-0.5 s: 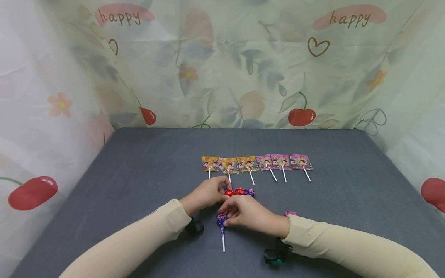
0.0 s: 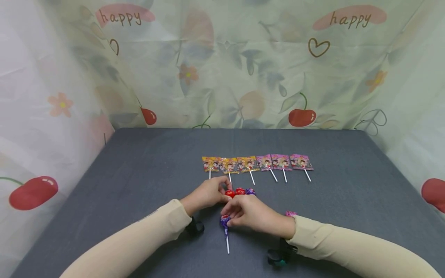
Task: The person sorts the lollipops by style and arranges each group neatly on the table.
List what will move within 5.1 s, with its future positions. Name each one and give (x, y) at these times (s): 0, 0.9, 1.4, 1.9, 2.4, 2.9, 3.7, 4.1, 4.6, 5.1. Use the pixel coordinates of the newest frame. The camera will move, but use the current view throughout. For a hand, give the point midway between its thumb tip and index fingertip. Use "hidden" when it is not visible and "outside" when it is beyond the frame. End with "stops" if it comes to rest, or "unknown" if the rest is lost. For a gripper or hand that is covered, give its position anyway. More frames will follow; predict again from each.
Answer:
purple round lollipop: (226, 227) (241, 213) (253, 196) (261, 195) stops
pink round lollipop: (291, 214) (291, 214) (291, 214) (291, 214) (291, 214) (291, 214) (291, 214) (291, 214) (293, 225) (288, 216)
right hand: (224, 217) (241, 203) (254, 188) (260, 186) (259, 188) (258, 188) (267, 188) (278, 203) (283, 212) (279, 206)

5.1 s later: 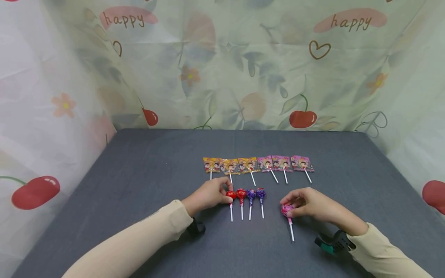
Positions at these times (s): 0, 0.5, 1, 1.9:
pink round lollipop: (289, 215) (276, 193) (272, 196) hidden
right hand: (280, 207) (272, 185) (267, 188) unknown

